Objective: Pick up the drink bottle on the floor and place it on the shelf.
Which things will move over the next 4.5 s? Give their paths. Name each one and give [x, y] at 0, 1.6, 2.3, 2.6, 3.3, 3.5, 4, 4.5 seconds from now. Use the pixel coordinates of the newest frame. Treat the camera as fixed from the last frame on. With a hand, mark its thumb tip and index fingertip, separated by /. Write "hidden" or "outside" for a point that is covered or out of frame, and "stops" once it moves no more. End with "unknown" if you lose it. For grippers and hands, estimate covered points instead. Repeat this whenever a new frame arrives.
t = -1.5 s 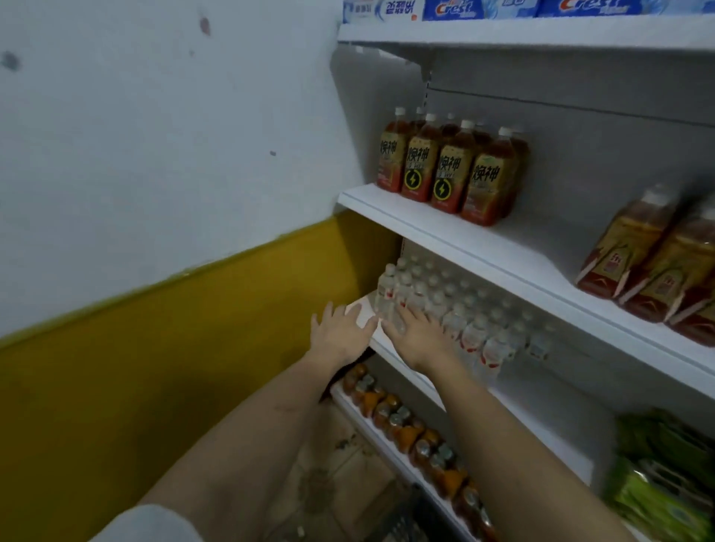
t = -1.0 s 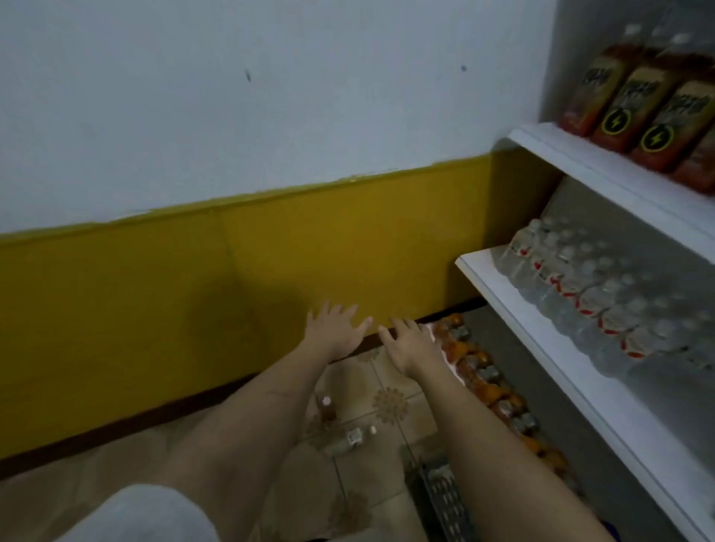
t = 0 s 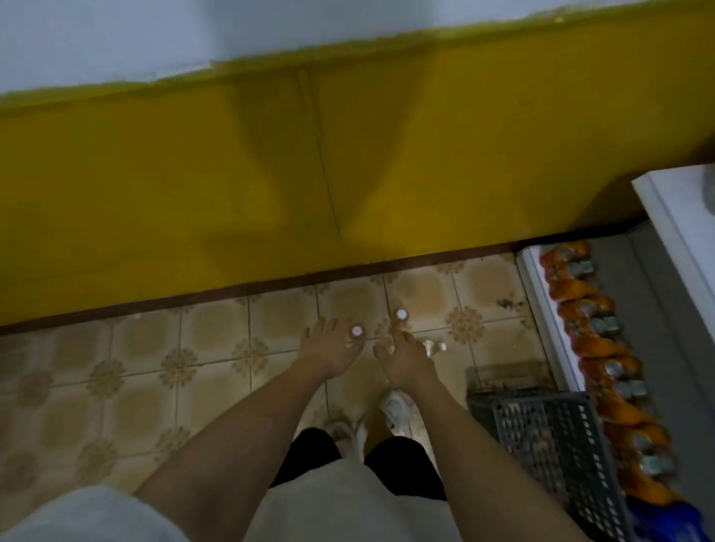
gold and red energy drink bottle: [356, 338] [376, 316] [404, 311] [468, 358] hidden hidden hidden hidden
gold and red energy drink bottle: [399, 323] [411, 325] [454, 348] [526, 421] hidden hidden hidden hidden
left hand: [363, 336]/[350, 315] [386, 331]/[370, 316] [445, 298]/[444, 298] [544, 351]/[531, 326] unknown
right hand: [374, 344]/[388, 326] [395, 330]/[416, 318] [481, 319]/[475, 320] [588, 414]/[582, 407] unknown

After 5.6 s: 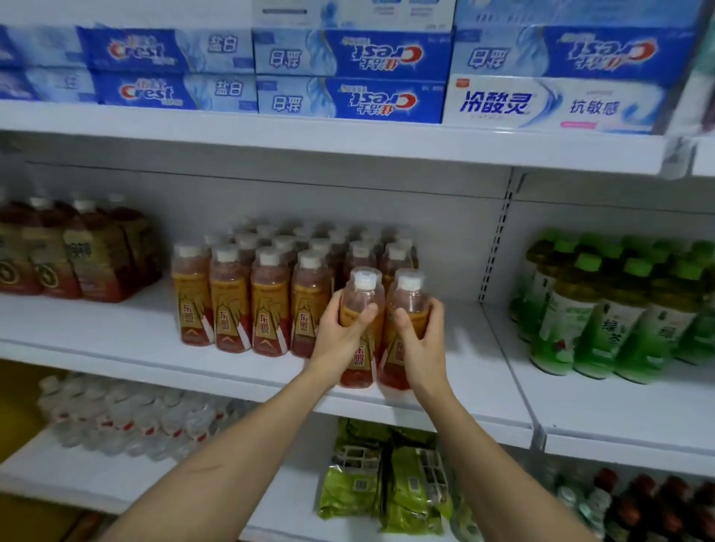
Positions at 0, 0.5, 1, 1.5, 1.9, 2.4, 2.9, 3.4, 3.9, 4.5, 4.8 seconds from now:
gold and red energy drink bottle: [360, 329] [362, 326] [357, 317] [354, 310] [353, 308] [352, 308] [354, 316] [354, 316] hidden hidden hidden
gold and red energy drink bottle: [403, 330] [405, 327] [401, 323] [392, 313] [392, 311] [392, 310] [396, 314] [396, 314] hidden hidden hidden
left hand: [382, 304]/[367, 288] [384, 349]/[353, 321] [361, 345]/[332, 319] [354, 342]/[332, 320] [340, 349]/[334, 324] [340, 356]/[328, 320] [281, 446]/[284, 422] outside unknown
right hand: [395, 309]/[410, 295] [403, 333]/[418, 315] [393, 350]/[413, 321] [381, 339]/[408, 329] [379, 345]/[406, 332] [387, 354]/[408, 332] [404, 369]/[409, 354] outside unknown

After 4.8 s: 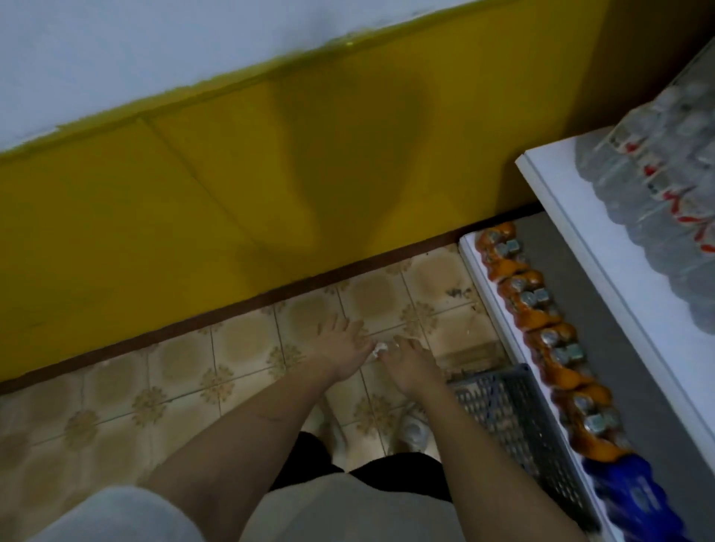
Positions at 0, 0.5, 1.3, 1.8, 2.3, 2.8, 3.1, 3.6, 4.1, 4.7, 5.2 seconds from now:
clear water bottle with red label: [378, 351] [378, 351] [374, 347] [398, 323] [496, 318] [694, 340] outside outside outside outside outside
left hand: [375, 335]/[360, 316] [372, 334]/[369, 322] [374, 360]/[377, 345] [392, 333]/[400, 320] [489, 315]/[506, 309] outside outside outside outside outside [671, 488]/[674, 442]
right hand: [378, 345]/[391, 337] [378, 334]/[381, 341] [380, 341]/[385, 347] [405, 326]/[396, 330] [491, 311]/[503, 312] [679, 329]/[711, 345] outside outside outside outside [668, 527]/outside

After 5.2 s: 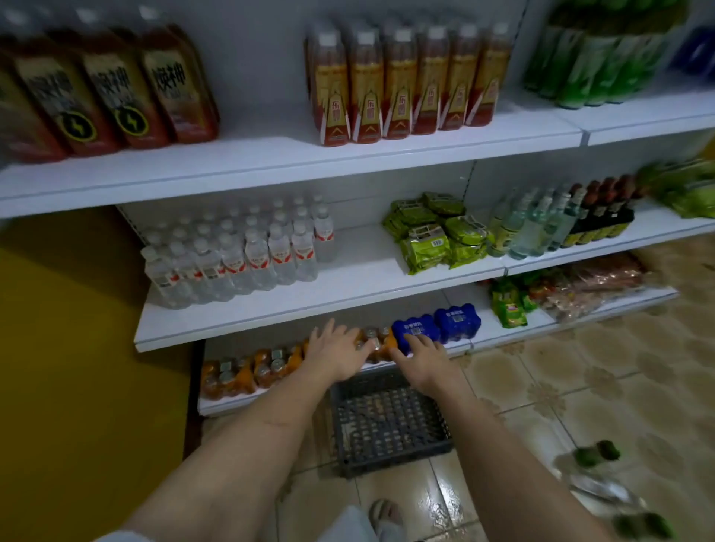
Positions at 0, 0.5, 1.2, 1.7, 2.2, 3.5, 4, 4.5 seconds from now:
clear water bottle with red label: [601, 487] [601, 487] [601, 487] [601, 487] [601, 487] [661, 491] outside [606, 442]
left hand: [374, 338]/[356, 326] [468, 399]/[445, 377] outside outside [709, 481]/[688, 464] [673, 515]/[656, 513] outside [651, 495]/[610, 467]
right hand: [391, 346]/[405, 332] [485, 409]/[503, 392] outside outside outside [701, 498]/[686, 510] outside [604, 443]/[604, 415]

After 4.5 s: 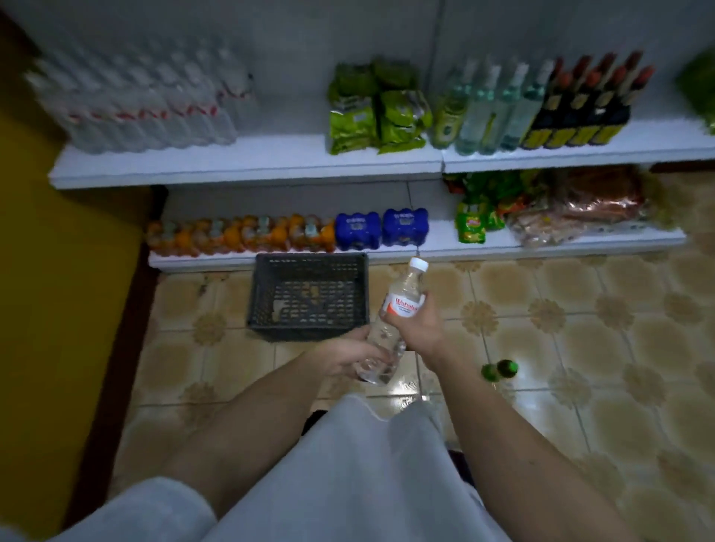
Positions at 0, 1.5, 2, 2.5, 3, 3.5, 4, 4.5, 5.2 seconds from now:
clear water bottle with red label: [394, 320] [218, 100] [208, 84] [203, 81] [207, 89] [207, 89] hidden hidden hidden
green tea bottle with green cap: [498, 370] [498, 370] [498, 370] [498, 370] [498, 370] [498, 370] [498, 370] [498, 370] [517, 417]
left hand: [396, 364]/[392, 342] [204, 63]/[202, 52] [193, 69]/[195, 62] [188, 65]/[188, 40] [245, 84]/[238, 84] [330, 177]/[326, 175] [463, 277]/[457, 260] [579, 374]/[560, 352] [498, 374]/[497, 354]
right hand: [378, 316]/[407, 297] [205, 109]/[224, 77] [200, 99]/[219, 75] [200, 89]/[225, 69] [248, 88]/[267, 80] [337, 180]/[361, 182] [477, 297]/[506, 298] [593, 413]/[606, 425] [505, 412]/[524, 428]

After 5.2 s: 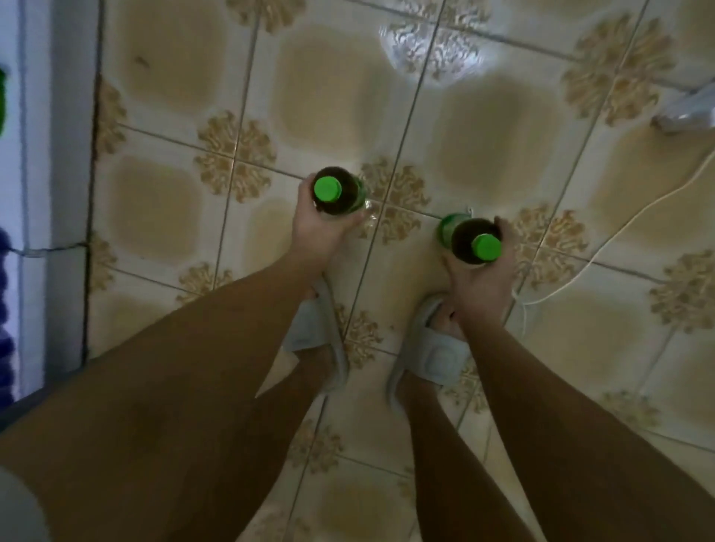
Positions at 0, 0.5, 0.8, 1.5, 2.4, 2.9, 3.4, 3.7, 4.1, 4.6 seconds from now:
green tea bottle with green cap: [468, 238] [486, 241] hidden hidden hidden hidden hidden hidden hidden hidden
left hand: [363, 218]/[325, 185] [373, 233]/[336, 186] unknown
right hand: [445, 252]/[494, 223] [442, 258]/[528, 210] unknown

